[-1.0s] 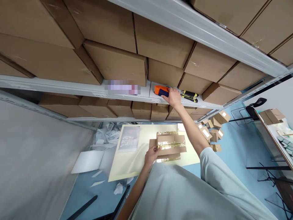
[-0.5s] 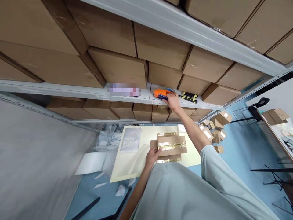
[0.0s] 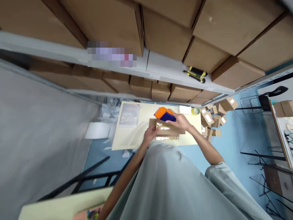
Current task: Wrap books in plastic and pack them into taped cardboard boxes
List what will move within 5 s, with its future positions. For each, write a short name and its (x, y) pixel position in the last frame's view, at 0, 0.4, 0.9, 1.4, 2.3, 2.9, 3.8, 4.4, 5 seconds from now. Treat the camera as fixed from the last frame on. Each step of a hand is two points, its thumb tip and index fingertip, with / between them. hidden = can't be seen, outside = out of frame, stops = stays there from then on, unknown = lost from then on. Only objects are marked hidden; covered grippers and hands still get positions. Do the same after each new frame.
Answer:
orange and blue tape dispenser: (165, 115) (171, 125) (171, 125) (172, 125) (174, 126) (172, 126) (174, 126) (192, 127) (200, 126)
left hand: (160, 128)/(158, 129) (159, 129)/(158, 127) (162, 124)/(161, 126) (162, 127)/(162, 126) (151, 125)/(151, 126) (154, 126)/(154, 127) (168, 136)/(163, 120) (165, 133)/(161, 120) unknown
right hand: (165, 122)/(170, 120) (173, 130)/(177, 130) (174, 131)/(177, 129) (174, 131)/(178, 130) (176, 132)/(182, 130) (171, 132)/(178, 131) (172, 132)/(180, 130) (190, 132)/(195, 132) (199, 131)/(203, 131)

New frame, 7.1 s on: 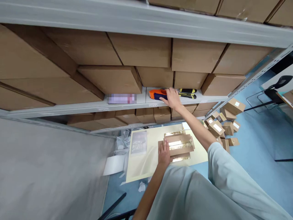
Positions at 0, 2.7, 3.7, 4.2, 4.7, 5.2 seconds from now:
left hand: (173, 157)/(168, 140) (175, 143)/(164, 139) (174, 155)/(170, 144) (177, 156)/(174, 144) (169, 145)/(163, 143) (162, 143)/(163, 151)
right hand: (161, 98)/(166, 92) (190, 140)/(192, 133) (187, 146)/(186, 138) (184, 148)/(183, 140) (191, 139)/(189, 140) (198, 135)/(196, 139)

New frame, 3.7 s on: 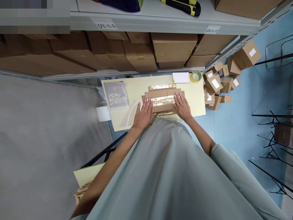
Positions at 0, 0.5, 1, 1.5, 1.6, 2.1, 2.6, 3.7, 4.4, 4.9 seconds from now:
small cardboard box with white label: (163, 101) (164, 101) (164, 102) (164, 101) (162, 94) (159, 97) (159, 105) (157, 94) (165, 93) (165, 93)
left hand: (156, 113)/(153, 100) (160, 114)/(157, 101) (150, 102)/(143, 98) (134, 100)/(139, 109) (136, 102)/(139, 104) (145, 113)/(143, 104) unknown
right hand: (174, 104)/(174, 95) (170, 106)/(169, 97) (179, 97)/(178, 98) (188, 93)/(185, 97) (185, 96)/(183, 96) (175, 107)/(176, 107) (179, 101)/(178, 102) (179, 96)/(183, 93) (104, 112)/(105, 104) (120, 98)/(122, 96)

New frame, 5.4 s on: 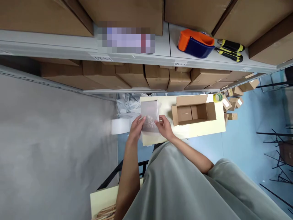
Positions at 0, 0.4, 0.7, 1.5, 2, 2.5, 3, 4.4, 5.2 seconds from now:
small cardboard box with white label: (194, 112) (194, 112) (194, 112) (194, 112) (194, 112) (194, 112) (194, 112) (187, 114) (185, 112)
book in translucent plastic wrap: (150, 116) (173, 125) (197, 124) (226, 119) (236, 115) (246, 118) (247, 114) (203, 119) (243, 111)
left hand: (146, 116)/(145, 115) (165, 123)/(163, 119) (182, 121)/(178, 118) (204, 119)/(195, 116) (200, 116)/(194, 112) (197, 119)/(187, 114) (189, 115)/(181, 109) (186, 126)/(185, 126) (187, 129)/(173, 114)
right hand: (153, 121)/(155, 118) (185, 121)/(185, 115) (208, 112)/(204, 115) (216, 117)/(214, 113) (223, 113)/(216, 110) (221, 113)/(215, 109) (218, 108)/(215, 104) (192, 113)/(188, 112) (211, 118)/(212, 112)

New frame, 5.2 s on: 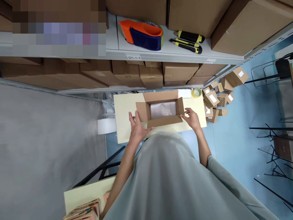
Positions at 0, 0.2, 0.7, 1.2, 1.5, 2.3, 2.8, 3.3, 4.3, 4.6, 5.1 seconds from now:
small cardboard box with white label: (162, 109) (163, 109) (163, 108) (163, 103) (163, 105) (163, 108) (163, 118) (167, 114) (165, 119) (167, 119) (162, 113)
left hand: (155, 127)/(139, 111) (154, 128)/(136, 111) (156, 126)/(151, 111) (155, 110)/(137, 93) (154, 111)/(142, 93) (149, 108)/(149, 107) (148, 118)/(148, 117) (153, 115)/(153, 115) (150, 119)/(150, 119) (154, 118)/(154, 118) (149, 114)/(148, 114)
right hand: (181, 115)/(184, 109) (176, 118)/(177, 111) (177, 124)/(176, 112) (175, 107)/(180, 93) (175, 100)/(179, 90) (177, 104)/(177, 104) (176, 116)/(175, 115) (183, 112)/(182, 110) (180, 118)/(178, 118) (183, 117)/(180, 116) (178, 111)/(176, 110)

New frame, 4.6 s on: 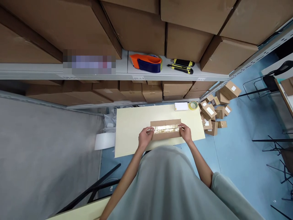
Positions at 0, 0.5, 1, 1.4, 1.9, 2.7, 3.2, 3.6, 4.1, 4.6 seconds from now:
orange and blue tape dispenser: (147, 63) (147, 63) (147, 63) (144, 63) (146, 63) (160, 121) (161, 122) stops
small cardboard box with white label: (166, 130) (161, 124) (160, 124) (160, 125) (159, 125) (158, 124) (156, 125) (157, 125) stops
left hand: (153, 130)/(153, 130) (148, 125)/(148, 125) (146, 125)/(146, 125) (146, 125)/(146, 125) (146, 126)/(146, 126) (148, 125)/(148, 124) (147, 125)/(149, 124) (151, 125)/(153, 127) stops
right hand: (181, 128)/(178, 127) (176, 122)/(174, 121) (169, 99)/(169, 98) (140, 66)/(147, 58) (146, 70)/(149, 62) (156, 125)/(163, 122) (159, 127)/(164, 121) stops

